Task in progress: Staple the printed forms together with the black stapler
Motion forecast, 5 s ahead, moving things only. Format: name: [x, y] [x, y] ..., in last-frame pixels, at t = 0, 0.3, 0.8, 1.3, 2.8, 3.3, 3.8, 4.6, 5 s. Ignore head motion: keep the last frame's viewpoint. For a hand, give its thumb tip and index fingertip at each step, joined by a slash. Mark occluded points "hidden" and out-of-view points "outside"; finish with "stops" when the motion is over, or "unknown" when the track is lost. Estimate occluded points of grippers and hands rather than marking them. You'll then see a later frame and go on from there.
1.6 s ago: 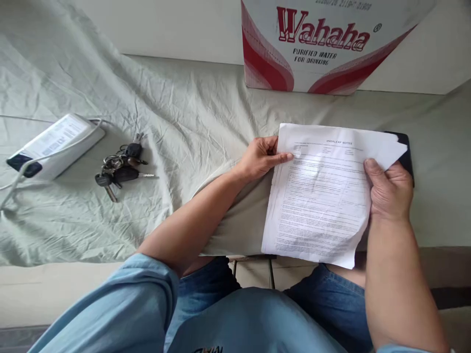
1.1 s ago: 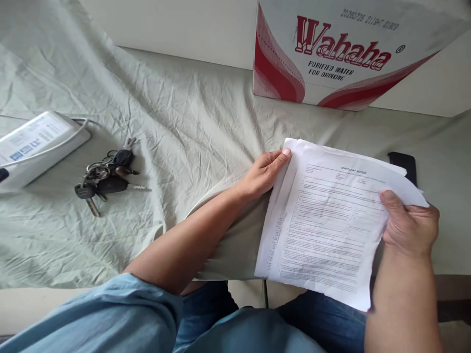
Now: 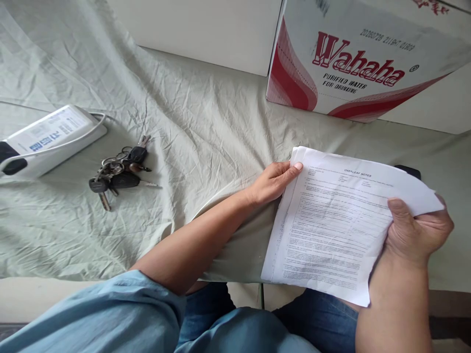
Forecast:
stack of white printed forms: [335, 225] [339, 223] [339, 224] [336, 224] [365, 216] [400, 191] [381, 203] [335, 262] [334, 267]
left hand: [314, 163]/[294, 183] [317, 165]/[291, 185] [316, 164]/[291, 184] [311, 155]/[287, 178] [305, 170]/[301, 147] [309, 176]/[298, 171] [314, 180]/[290, 181] [321, 203]/[291, 199] [306, 183]/[317, 180]
right hand: [383, 198]/[403, 197] [389, 200]/[403, 199] [391, 196]/[398, 199] [403, 191]/[409, 196] [406, 250]/[415, 262] [407, 254]/[421, 247] unknown

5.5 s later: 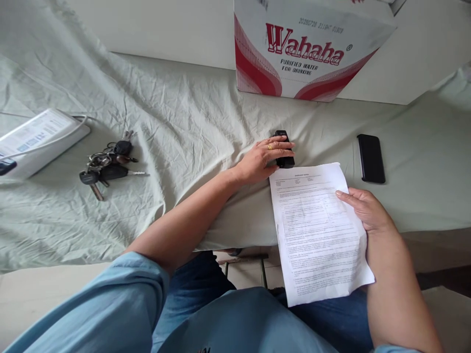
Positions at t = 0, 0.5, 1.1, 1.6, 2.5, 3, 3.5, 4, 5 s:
stack of white printed forms: [319, 232] [322, 225] [315, 219] [309, 219] [313, 192] [319, 168] [318, 180] [319, 182] [322, 183]
black stapler: [284, 149] [284, 148] [284, 150] [284, 147] [277, 107] [276, 101] stops
left hand: [274, 165]/[293, 156] [272, 161]/[294, 155] [267, 160]/[293, 156] [288, 154]/[276, 147] [275, 101]/[272, 109] [298, 98]/[285, 125] [298, 129]/[279, 128] [297, 129]/[279, 130] [279, 136]/[293, 138]
right hand: [332, 191]/[331, 195] [337, 188]/[338, 192] [334, 187]/[331, 190] [327, 182]/[323, 189] [329, 152]/[330, 161] [349, 151]/[351, 151] [343, 159]/[346, 157] [351, 159]/[357, 165] [351, 160]/[361, 165]

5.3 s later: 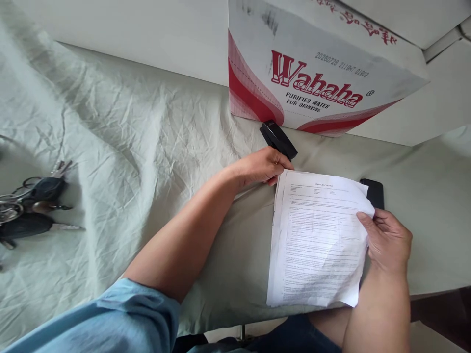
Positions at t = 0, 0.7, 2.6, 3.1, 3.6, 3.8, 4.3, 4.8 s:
stack of white printed forms: [321, 238] [319, 238] [373, 189] [378, 216] [377, 195] [361, 186] [327, 232] [315, 236]
left hand: [277, 177]/[293, 181] [289, 170]/[293, 180] [311, 163]/[289, 170] [301, 183]/[299, 175] [304, 185]/[293, 177] [310, 165]/[294, 171] [309, 198]/[291, 195] [291, 143]/[289, 135]
right hand: [354, 210]/[363, 210] [353, 209]/[363, 208] [470, 273]/[397, 201] [377, 236]/[382, 215] [374, 228]/[392, 200] [367, 232]/[375, 208] [367, 232]/[354, 213] [341, 222]/[336, 225]

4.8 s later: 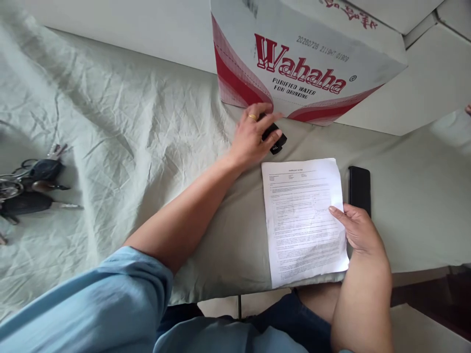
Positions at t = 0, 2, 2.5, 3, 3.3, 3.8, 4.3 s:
stack of white printed forms: [305, 221] [308, 199] [310, 199] [314, 199] [311, 199] [306, 200] [303, 200]
black stapler: [272, 135] [267, 123] stops
left hand: [280, 131]/[279, 124] [300, 160]/[279, 156] [297, 127]/[271, 151] unknown
right hand: [327, 206]/[325, 211] [336, 190]/[338, 186] [349, 186]/[355, 189] [354, 184]/[360, 188] [350, 182]/[356, 186] [349, 183]/[355, 184] [349, 177]/[353, 180]

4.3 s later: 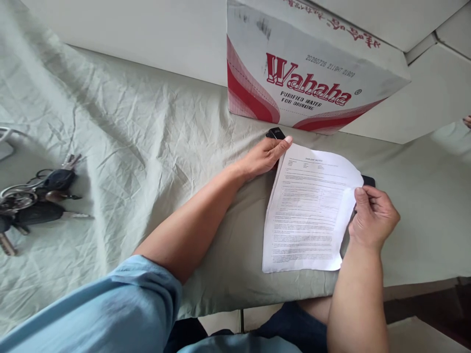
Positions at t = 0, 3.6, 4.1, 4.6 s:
stack of white printed forms: [311, 209] [306, 231] [312, 232] [308, 231]
black stapler: [275, 134] [275, 134] [275, 134] [284, 155]
left hand: [308, 132]/[281, 160] [288, 183]/[283, 181] [288, 176]/[281, 179] [289, 154]/[292, 144]
right hand: [356, 186]/[360, 189] [335, 202]/[330, 204] [337, 202]/[337, 206] [332, 201]/[331, 205]

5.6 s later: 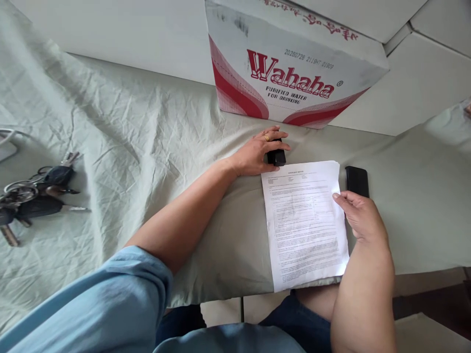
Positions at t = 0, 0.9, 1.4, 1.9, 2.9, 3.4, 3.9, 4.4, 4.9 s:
stack of white printed forms: [305, 224] [306, 223] [306, 223] [304, 225] [308, 198] [307, 196] [304, 196] stops
black stapler: [275, 152] [276, 151] [275, 151] [274, 142] [271, 126] stops
left hand: [271, 169]/[289, 152] [264, 162]/[290, 147] [279, 163]/[287, 153] [274, 162]/[283, 135] unknown

